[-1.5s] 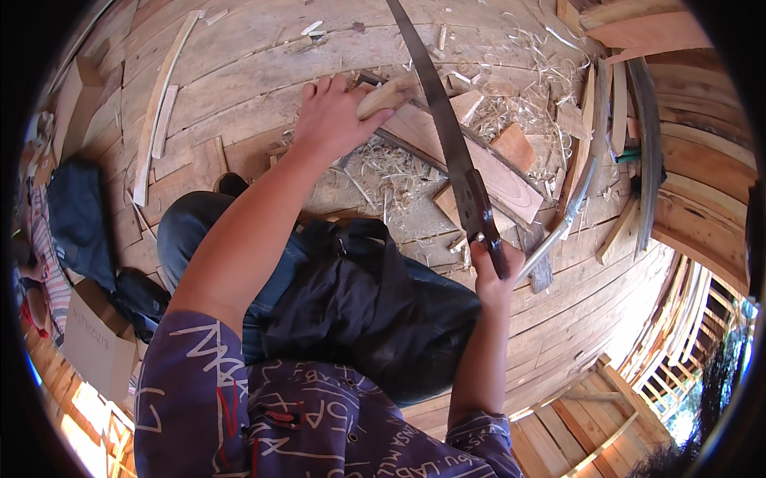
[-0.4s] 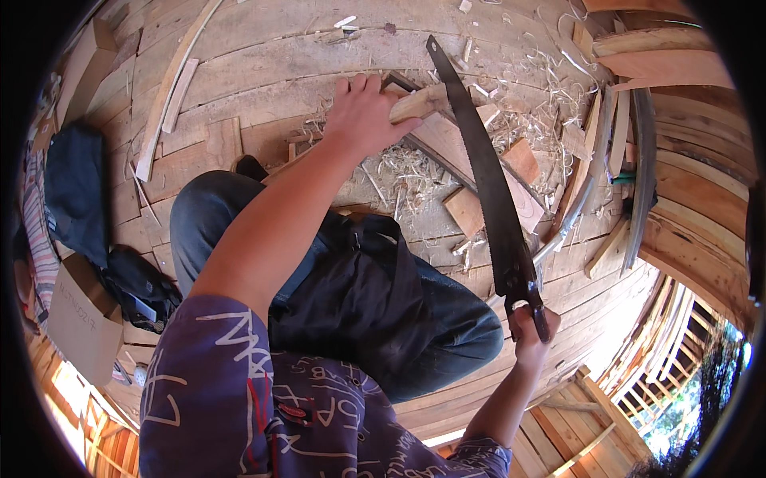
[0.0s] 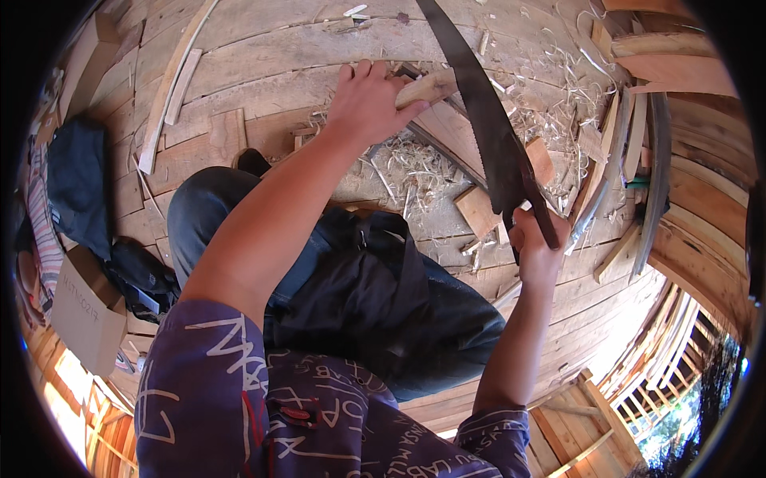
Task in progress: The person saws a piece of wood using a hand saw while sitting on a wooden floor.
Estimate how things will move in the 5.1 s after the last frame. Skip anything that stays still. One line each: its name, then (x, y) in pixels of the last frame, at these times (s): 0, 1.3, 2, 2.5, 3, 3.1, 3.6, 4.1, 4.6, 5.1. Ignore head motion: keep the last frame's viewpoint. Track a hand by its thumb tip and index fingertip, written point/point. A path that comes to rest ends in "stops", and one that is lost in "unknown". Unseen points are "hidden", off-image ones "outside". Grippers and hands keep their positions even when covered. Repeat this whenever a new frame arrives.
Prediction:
hand saw with dark blade: (492, 129) (497, 136) (493, 118) (494, 162) (508, 197) (497, 164) (512, 190) (509, 186) (498, 156) (485, 128)
right hand: (520, 212)/(519, 232) (523, 215)/(522, 234) (520, 195)/(517, 215) (516, 257)/(514, 277) (530, 320)/(523, 336) (523, 262)/(521, 285) (539, 320)/(535, 330) (539, 313)/(528, 320) (526, 266)/(520, 270) (512, 225)/(511, 238)

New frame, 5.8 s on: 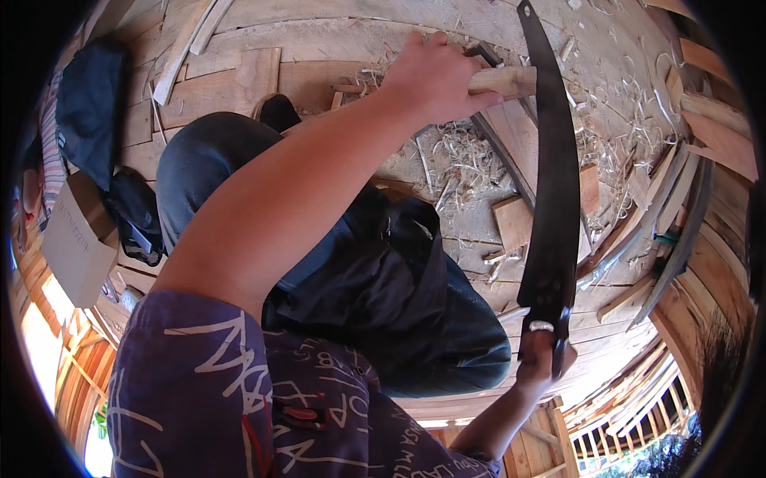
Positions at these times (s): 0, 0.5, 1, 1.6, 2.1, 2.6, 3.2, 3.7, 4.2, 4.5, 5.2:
hand saw with dark blade: (558, 191) (562, 164) (565, 142) (560, 169) (568, 194) (560, 182) (557, 158) (564, 198) (567, 217) (554, 166) (557, 163)
left hand: (490, 100)/(469, 65) (495, 103)/(476, 68) (494, 104)/(473, 69) (501, 99)/(483, 62) (494, 95)/(472, 61) (504, 98)/(476, 74) (496, 91)/(462, 67) (500, 92)/(466, 67) (507, 101)/(483, 72) (499, 96)/(469, 71) (500, 101)/(479, 63)
right hand: (543, 335)/(531, 342) (553, 293)/(546, 288) (566, 231)/(559, 256) (561, 274)/(556, 290) (575, 308)/(562, 328) (559, 285)/(550, 301) (559, 263)/(552, 277) (565, 325)/(551, 330) (559, 353)/(558, 325) (553, 280)/(547, 289) (551, 263)/(548, 282)

